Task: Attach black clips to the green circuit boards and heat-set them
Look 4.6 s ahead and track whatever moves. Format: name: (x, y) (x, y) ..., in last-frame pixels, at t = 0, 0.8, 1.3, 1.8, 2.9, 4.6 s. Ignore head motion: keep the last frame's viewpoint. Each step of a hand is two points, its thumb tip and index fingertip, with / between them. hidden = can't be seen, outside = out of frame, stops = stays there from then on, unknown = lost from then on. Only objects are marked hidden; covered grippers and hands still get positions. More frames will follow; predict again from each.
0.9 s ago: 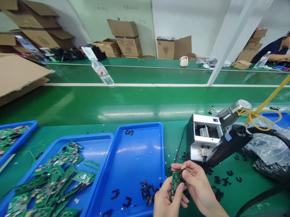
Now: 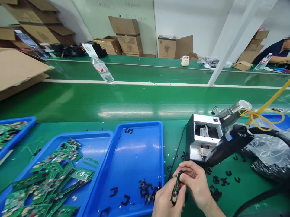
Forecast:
black electric screwdriver: (229, 145) (229, 145) (276, 172) (264, 175) (268, 170) hidden
green circuit board: (177, 187) (193, 194) (198, 173) (197, 172) (197, 171) (197, 166)
small black clip: (180, 174) (191, 179) (196, 161) (196, 160) (197, 159) hidden
left hand: (185, 185)/(186, 183) (196, 183)/(189, 189) (202, 163)/(197, 167) (201, 161)/(197, 166) (200, 159)/(197, 164) (200, 163)/(202, 165)
right hand: (179, 176)/(179, 168) (221, 164)/(239, 153) (230, 156)/(247, 142) (218, 156)/(228, 149) (220, 152)/(234, 142) unknown

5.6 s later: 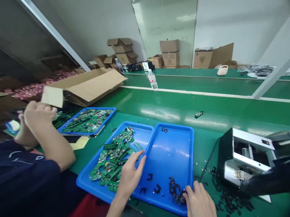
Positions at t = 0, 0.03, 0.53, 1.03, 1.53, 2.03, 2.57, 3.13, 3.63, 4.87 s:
black electric screwdriver: (270, 180) (270, 180) (270, 180) (270, 180) (270, 180) (270, 180) (270, 180) (270, 180) (270, 180) outside
green circuit board: hidden hidden hidden (154, 161) (207, 196) (205, 187) (203, 191) (212, 205) outside (233, 188)
small black clip: hidden hidden (194, 187) (200, 193) (225, 193) (229, 195) (215, 195) (221, 196) (227, 204) (234, 179)
left hand: (145, 157)/(146, 152) (138, 157)/(139, 153) (127, 149)/(135, 149) (154, 163)/(155, 155) (205, 189)/(215, 196) (205, 189)/(207, 179) (206, 196)/(207, 186) (212, 197)/(210, 185) (227, 209)/outside (240, 182)/(239, 194)
right hand: (189, 190)/(187, 193) (189, 190)/(188, 195) (195, 187)/(191, 180) (202, 195)/(196, 194) (228, 194)/(225, 187) (233, 198)/(231, 198) (217, 193)/(214, 199) (221, 200)/(220, 198) (241, 204)/(242, 196) (269, 178)/(279, 183)

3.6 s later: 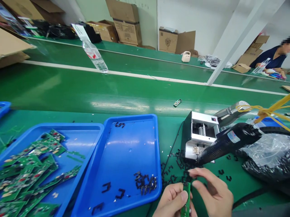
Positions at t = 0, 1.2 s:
black electric screwdriver: (228, 143) (258, 171)
green circuit board: (186, 200) (192, 165)
small black clip: (186, 183) (192, 157)
left hand: (186, 189)/(189, 198) (197, 158)/(196, 167)
right hand: (197, 178)/(197, 172) (215, 151)/(221, 153)

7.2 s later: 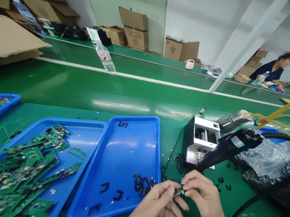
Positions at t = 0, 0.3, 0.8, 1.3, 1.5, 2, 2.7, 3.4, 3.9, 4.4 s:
black electric screwdriver: (230, 149) (230, 149) (230, 149) (230, 149) (230, 149) (230, 149) (231, 161) (251, 163) (250, 179) (246, 164)
green circuit board: (179, 192) (189, 214) (186, 201) (185, 198) (186, 198) (188, 200) (188, 186) (193, 176) stops
left hand: (176, 187)/(184, 193) (190, 212)/outside (192, 196)/(188, 193) (180, 196)/(190, 194) (180, 198)/(190, 196) (185, 210)/(192, 196) (194, 177)/(194, 181) (199, 165)/(199, 172) stops
right hand: (185, 189)/(182, 194) (189, 209)/outside (215, 176)/(215, 177) (191, 196)/(187, 197) (192, 197)/(188, 201) (193, 197)/(189, 202) (214, 163)/(218, 151) (216, 152)/(231, 148) (228, 164)/(252, 157) (221, 157)/(240, 151)

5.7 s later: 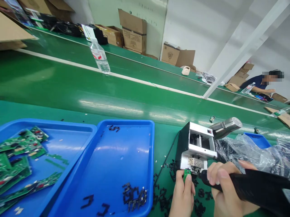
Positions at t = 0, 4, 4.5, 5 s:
black electric screwdriver: (251, 187) (222, 156) stops
green circuit board: (187, 177) (173, 120) stops
green circuit board: hidden (122, 210) (162, 205) (163, 207)
left hand: (191, 173)/(191, 180) (125, 193)/(134, 195) (177, 203)/(174, 209) (175, 205)/outside

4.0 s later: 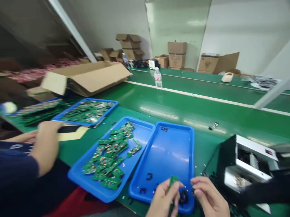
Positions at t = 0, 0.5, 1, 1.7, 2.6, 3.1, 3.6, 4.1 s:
black electric screwdriver: (267, 192) (267, 192) (267, 192) (267, 192) outside outside outside outside
green circuit board: (173, 190) (205, 205) (206, 209) (211, 216) (225, 206) (230, 195) stops
small black clip: hidden (212, 200) (212, 202) (222, 209) (228, 196) (232, 184) stops
left hand: (175, 177)/(180, 184) (223, 213)/outside (219, 216)/outside (209, 203)/outside (234, 204)/(228, 207) (235, 189)/(234, 197) stops

